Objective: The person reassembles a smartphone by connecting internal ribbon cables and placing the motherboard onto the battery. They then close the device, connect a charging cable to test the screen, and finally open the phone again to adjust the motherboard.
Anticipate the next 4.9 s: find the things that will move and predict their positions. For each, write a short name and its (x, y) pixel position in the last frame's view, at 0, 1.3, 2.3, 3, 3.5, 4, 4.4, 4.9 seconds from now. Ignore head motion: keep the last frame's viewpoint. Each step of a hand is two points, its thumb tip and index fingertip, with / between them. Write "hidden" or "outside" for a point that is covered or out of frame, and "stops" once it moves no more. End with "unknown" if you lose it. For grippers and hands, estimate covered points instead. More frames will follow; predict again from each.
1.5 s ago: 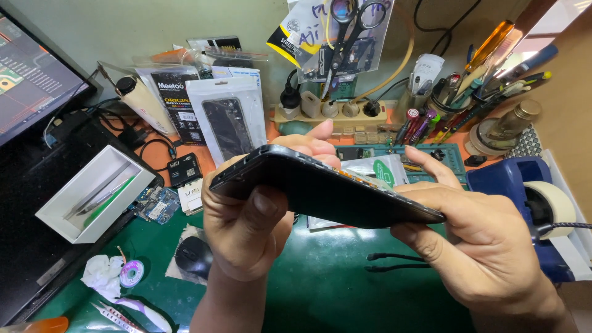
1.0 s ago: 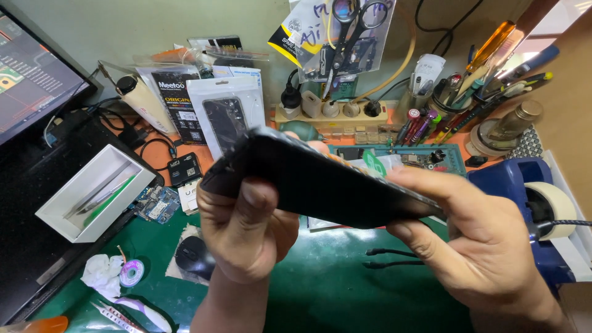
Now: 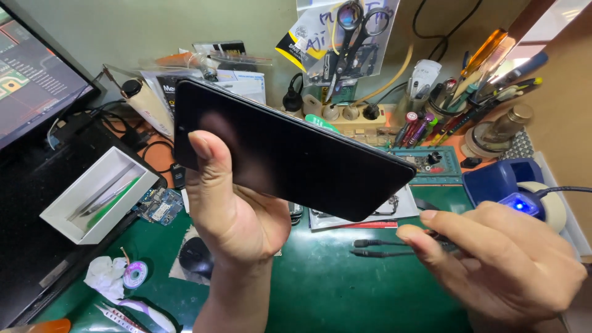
black smartphone with open back: (291, 153) (306, 294) (334, 282) (334, 286) (336, 283) (338, 282) (326, 282) (329, 282)
green phone motherboard: hidden (291, 266) (324, 259) (326, 262) (327, 261) (334, 265) (316, 259) (321, 262)
left hand: (203, 141)/(204, 110) (251, 294)/(313, 260) (308, 288)/(324, 245) (303, 294)/(323, 245) (308, 294)/(324, 246) (313, 290)/(333, 247) (318, 280)/(326, 254) (326, 284)/(326, 250)
right hand: (407, 230)/(432, 209) outside/(298, 320) outside/(363, 329) outside outside outside outside outside

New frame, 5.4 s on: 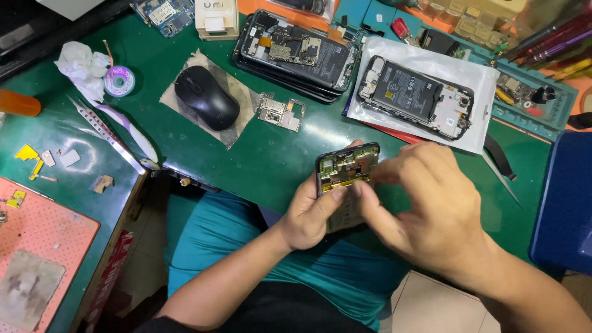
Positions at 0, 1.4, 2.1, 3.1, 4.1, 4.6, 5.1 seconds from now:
black smartphone with open back: (345, 188) (338, 189) (371, 197) (365, 204) stops
green phone motherboard: (348, 166) (398, 187) (408, 175) (400, 189) (393, 187) stops
left hand: (343, 189)/(356, 145) (355, 180)/(346, 144) (365, 182)/(362, 173) (392, 251)/(383, 141) (388, 241)/(380, 144) (387, 243)/(376, 142) (387, 243)/(375, 140)
right hand: (358, 181)/(376, 178) (427, 193)/(445, 171) (440, 181)/(456, 157) (424, 186)/(431, 161) (417, 186)/(421, 160) (414, 184)/(418, 159) (414, 184)/(416, 159)

